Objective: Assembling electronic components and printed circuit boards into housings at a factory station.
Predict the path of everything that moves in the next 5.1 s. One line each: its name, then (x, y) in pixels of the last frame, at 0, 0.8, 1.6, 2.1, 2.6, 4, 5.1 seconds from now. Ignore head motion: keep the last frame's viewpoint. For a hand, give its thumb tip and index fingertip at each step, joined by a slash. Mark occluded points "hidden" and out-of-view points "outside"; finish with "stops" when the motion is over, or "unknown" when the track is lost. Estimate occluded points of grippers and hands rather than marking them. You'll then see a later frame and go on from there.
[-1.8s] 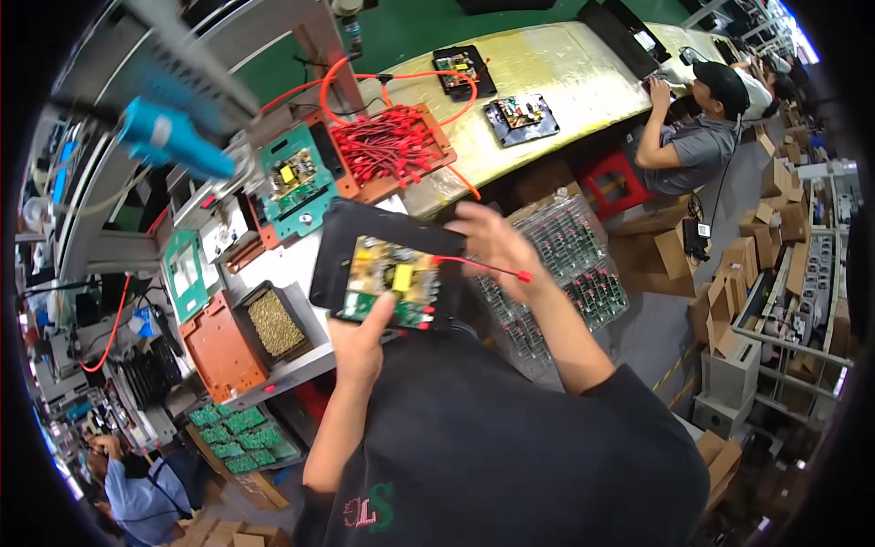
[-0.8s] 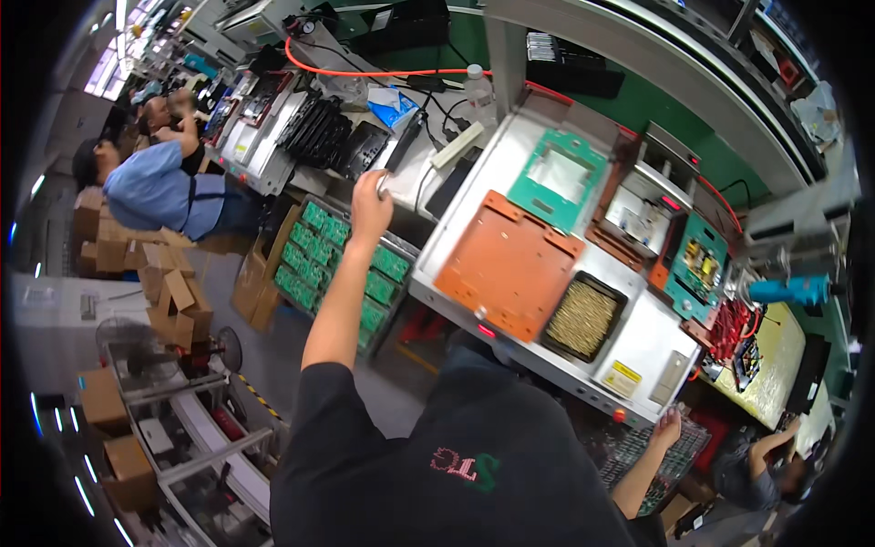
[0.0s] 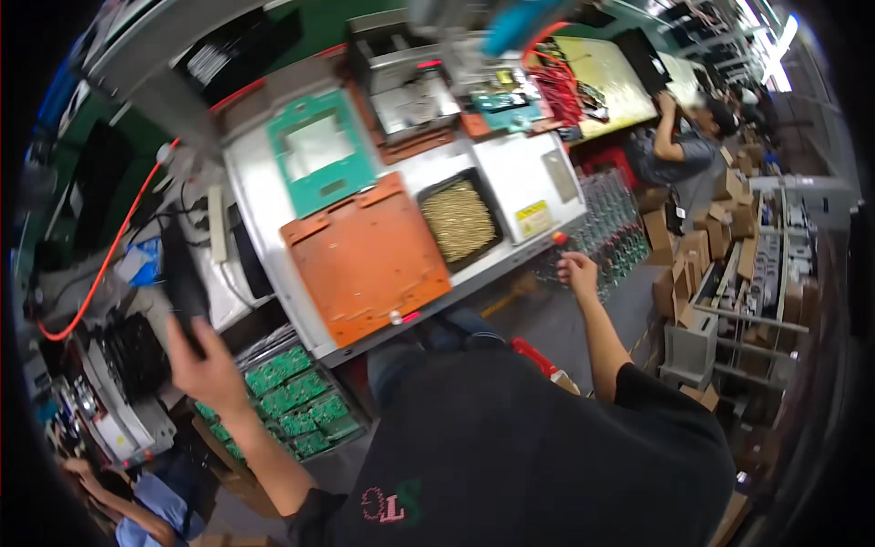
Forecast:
black plastic housing: (185, 284) (332, 256) (364, 258) stops
narrow green circuit board: hidden hidden (521, 299) (373, 273) (379, 291) hidden (380, 289)
green hinged fixture lid: (320, 148) (320, 148) (320, 148) (320, 148) (320, 148) (366, 253) (366, 265)
left hand: (192, 324)/(171, 308) (337, 288)/(327, 268) (500, 318)/(500, 298) (352, 293)/(349, 276) (364, 314)/(358, 301) (299, 302)/(361, 291) (300, 388)/(292, 381)
right hand: (567, 259)/(562, 254) (616, 254)/(614, 251) (533, 282)/(525, 269) (402, 266)/(387, 250) (411, 286)/(397, 278) (413, 217)/(387, 202) (460, 314)/(449, 315)

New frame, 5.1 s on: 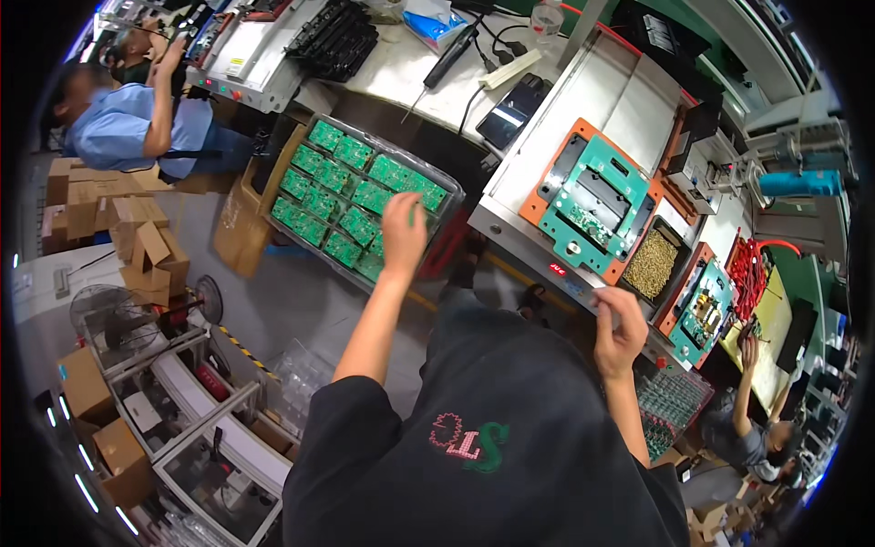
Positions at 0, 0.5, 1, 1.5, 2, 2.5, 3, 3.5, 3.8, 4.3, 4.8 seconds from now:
power board with yellow transformer: hidden (389, 245) (370, 238) (401, 219) (628, 203) (628, 201) (628, 206) (710, 192) stops
left hand: (418, 206)/(420, 196) (411, 266)/(386, 241) (346, 236)/(355, 237) (373, 211)/(375, 207) (600, 165)/(607, 141) (571, 201)/(581, 184) (570, 202)/(580, 187) (472, 213)/(469, 176) (460, 216)/(450, 176) (466, 214)/(455, 187) (527, 239)/(536, 211)
right hand: (602, 302)/(599, 293) (549, 280)/(542, 269) (558, 292)/(550, 281) (574, 300)/(573, 283) (609, 232)/(624, 208) (603, 227)/(616, 203) (603, 227)/(616, 204) (651, 292)/(661, 277) (629, 350)/(629, 347) (673, 339)/(667, 358) (665, 349)/(681, 350)

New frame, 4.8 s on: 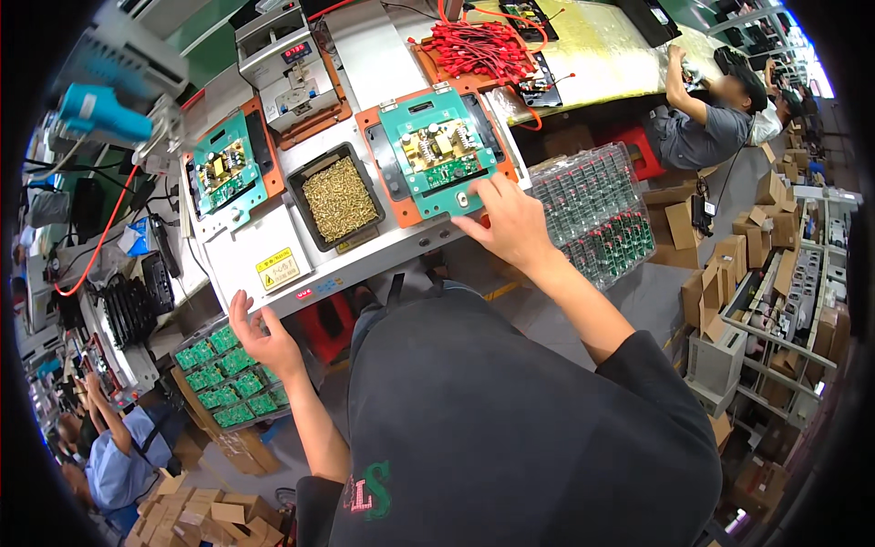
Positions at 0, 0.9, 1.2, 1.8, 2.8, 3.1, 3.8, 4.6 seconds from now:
green hinged fixture lid: (437, 150) (396, 46) stops
black housing with circuit boards: (439, 145) (428, 156) (374, 214) (363, 250) (348, 243) (345, 244) (360, 205) (587, 64)
short wire with red connectors: hidden hidden hidden hidden (419, 171) (423, 171) (453, 157) hidden
left hand: (264, 309)/(244, 292) (352, 287)/(349, 273) (384, 277)/(363, 231) (367, 276)/(337, 244) (409, 253)/(367, 234) (417, 250)/(381, 231) (422, 211)/(384, 188) (429, 230)/(433, 196)
right hand: (464, 215)/(478, 195) (425, 110)/(425, 107) (416, 148)/(420, 138) (454, 32)/(455, 29) (441, 183)/(435, 162) (446, 184)/(442, 159) (464, 164)/(450, 143) (631, 104)/(621, 102)

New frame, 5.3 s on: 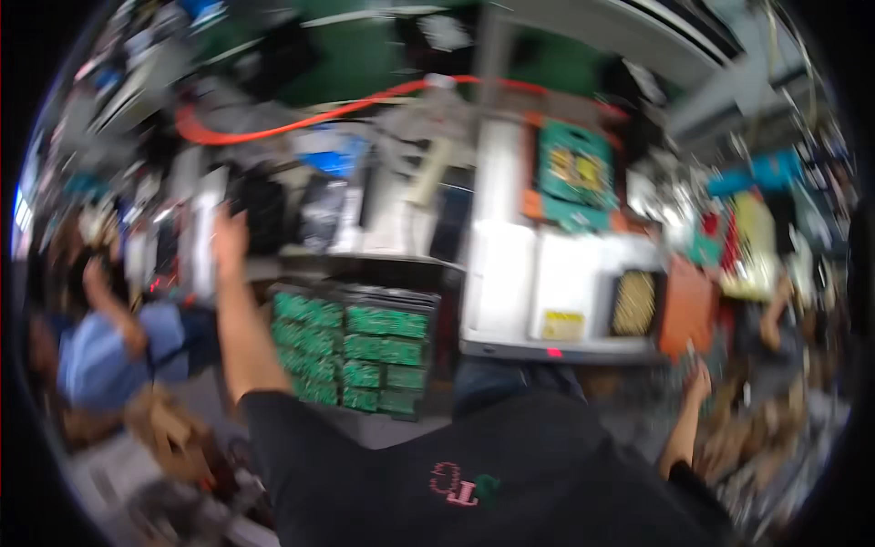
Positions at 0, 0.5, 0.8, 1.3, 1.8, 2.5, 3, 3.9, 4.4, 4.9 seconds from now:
green hinged fixture lid: (707, 235) (707, 235) (707, 235) (707, 235) (707, 235) (707, 235) (707, 235) (683, 313) stops
black plastic housing: hidden (499, 282) (697, 320) (683, 301) stops
narrow green circuit board: hidden hidden hidden (681, 394) (698, 377) (679, 307) (677, 322) (684, 327) stops
left hand: (240, 211)/(225, 201) (467, 291)/(487, 256) (679, 335)/(694, 324) (663, 322)/(669, 305) (673, 397)/(687, 380) (671, 314)/(670, 305) (662, 331)/(671, 320) (664, 344)/(666, 335) (665, 351)/(670, 341) (561, 327)/(560, 314)
right hand: (697, 365)/(694, 359) (681, 376)/(681, 369) (694, 380)/(695, 373) (677, 396)/(679, 391) (711, 379)/(717, 366) (692, 314)/(687, 302) (687, 327)/(690, 312) (673, 341)/(688, 317) (699, 351)/(709, 337) (630, 360)/(627, 354)

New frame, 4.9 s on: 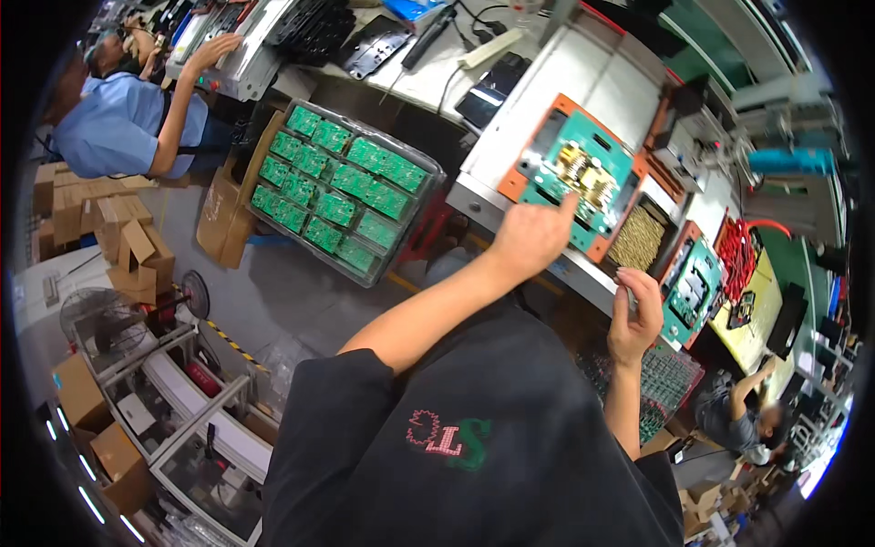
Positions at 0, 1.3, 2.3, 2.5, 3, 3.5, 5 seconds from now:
narrow green circuit board: (566, 200) (566, 200) (566, 200) (566, 200) (566, 200) (566, 200) (517, 225)
power board with yellow transformer: (584, 174) (584, 174) (584, 174) (584, 174) (584, 174) (584, 174) (585, 208)
green hinged fixture lid: (580, 178) (580, 178) (580, 178) (580, 178) (580, 178) (565, 176) (626, 93)
power board with yellow transformer: hidden (409, 153) (712, 303) (713, 304) (736, 243) stops
left hand: (562, 218)/(566, 203) (376, 150)/(391, 141) (671, 290)/(686, 281) (672, 290)/(686, 281) (622, 239)/(631, 232) (553, 228)/(560, 215) (501, 207)/(513, 177)
right hand: (621, 288)/(621, 276) (657, 283)/(661, 271) (682, 302)/(697, 289) (686, 302)/(700, 290) (608, 325)/(597, 336) (594, 310)/(583, 315) (625, 197)/(642, 188)

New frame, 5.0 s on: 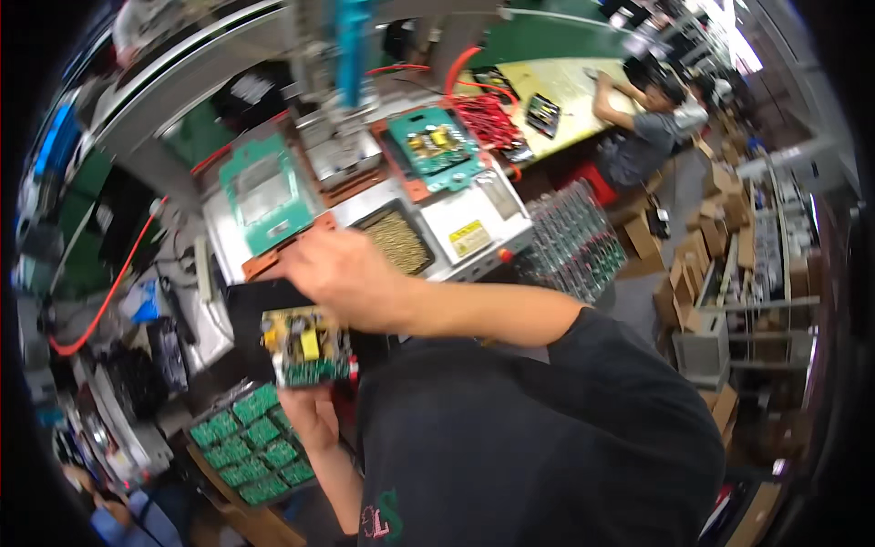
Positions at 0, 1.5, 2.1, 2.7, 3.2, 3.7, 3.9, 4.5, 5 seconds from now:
black plastic housing: (290, 332) (416, 273) (398, 284) (474, 177) (514, 194) (517, 204) (558, 204) (523, 207) (548, 212)
narrow green circuit board: (317, 371) (422, 275) (405, 335) (434, 272) (459, 218) (473, 245) (515, 240) (508, 242) (502, 243)
power board with yellow transformer: (305, 338) (421, 272) (396, 295) (471, 176) (513, 194) (520, 206) (564, 207) (534, 223) (554, 220)
short wire with red connectors: hidden hidden (507, 137) (537, 187) (553, 194) (579, 226) (595, 226) (578, 216) (576, 229)
left hand: (294, 383)/(284, 349) (424, 279)/(391, 262) (384, 327)/(360, 297) (441, 162)/(433, 153) (480, 191)/(472, 179) (487, 210)/(478, 208) (540, 215)/(516, 189) (510, 242)/(484, 214) (530, 224)/(506, 198)
right hand: (313, 289)/(307, 275) (464, 88)/(465, 93) (513, 154)/(498, 118) (523, 214)/(511, 219) (558, 228)/(549, 229) (584, 234)/(576, 225) (600, 231)/(592, 225) (582, 230)/(582, 225) (581, 231)/(575, 223)

